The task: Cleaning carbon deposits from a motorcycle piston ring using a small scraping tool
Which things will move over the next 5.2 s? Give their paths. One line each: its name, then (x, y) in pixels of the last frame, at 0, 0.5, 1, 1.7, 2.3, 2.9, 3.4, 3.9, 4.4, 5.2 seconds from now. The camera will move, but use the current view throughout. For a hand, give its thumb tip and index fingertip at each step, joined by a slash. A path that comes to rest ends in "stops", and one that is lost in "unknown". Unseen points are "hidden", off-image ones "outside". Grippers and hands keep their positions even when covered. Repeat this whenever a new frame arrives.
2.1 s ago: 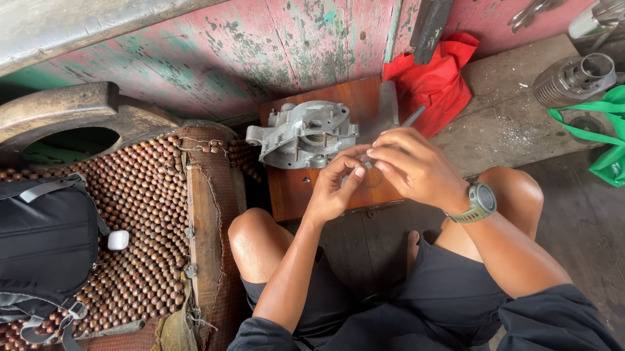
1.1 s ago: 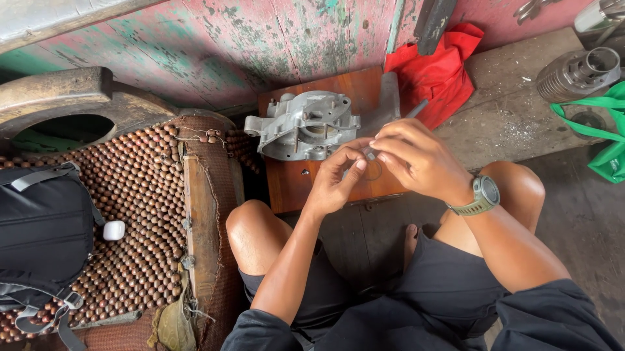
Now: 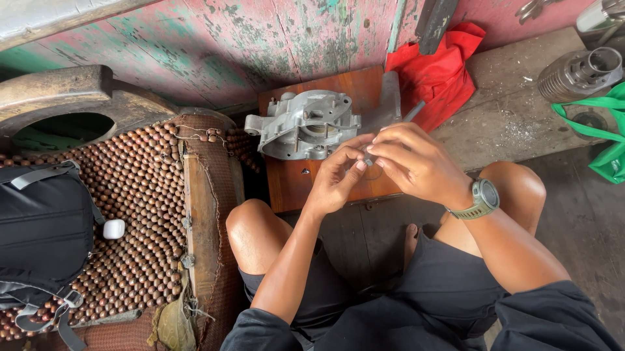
small grey metal piece: (369, 161) (371, 153) (372, 154) (373, 151) (372, 152) (370, 157) (374, 149) (371, 156) (374, 149) (371, 157)
right hand: (378, 159)/(371, 154) (382, 151)/(375, 147) (382, 152)/(374, 148) (384, 148)/(376, 143) (385, 148)/(375, 147) (388, 150)/(373, 151) (390, 143)/(377, 144) (384, 151)/(373, 150) (388, 145)/(378, 142) (386, 152)/(374, 150)

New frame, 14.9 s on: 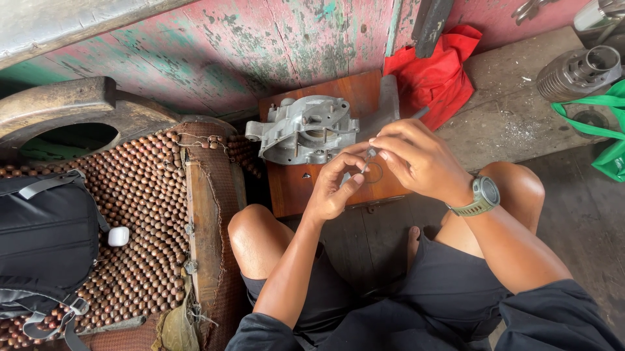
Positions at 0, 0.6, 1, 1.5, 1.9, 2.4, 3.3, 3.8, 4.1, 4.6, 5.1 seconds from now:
left hand: (361, 177)/(366, 173) (361, 176)/(368, 173) (358, 175)/(366, 175) (357, 175)/(366, 174) (356, 175)/(367, 175) (354, 175)/(364, 176) (347, 170)/(357, 176) (346, 160)/(357, 176) (346, 159)/(359, 172) (351, 161)/(363, 173) (358, 166)/(369, 173)

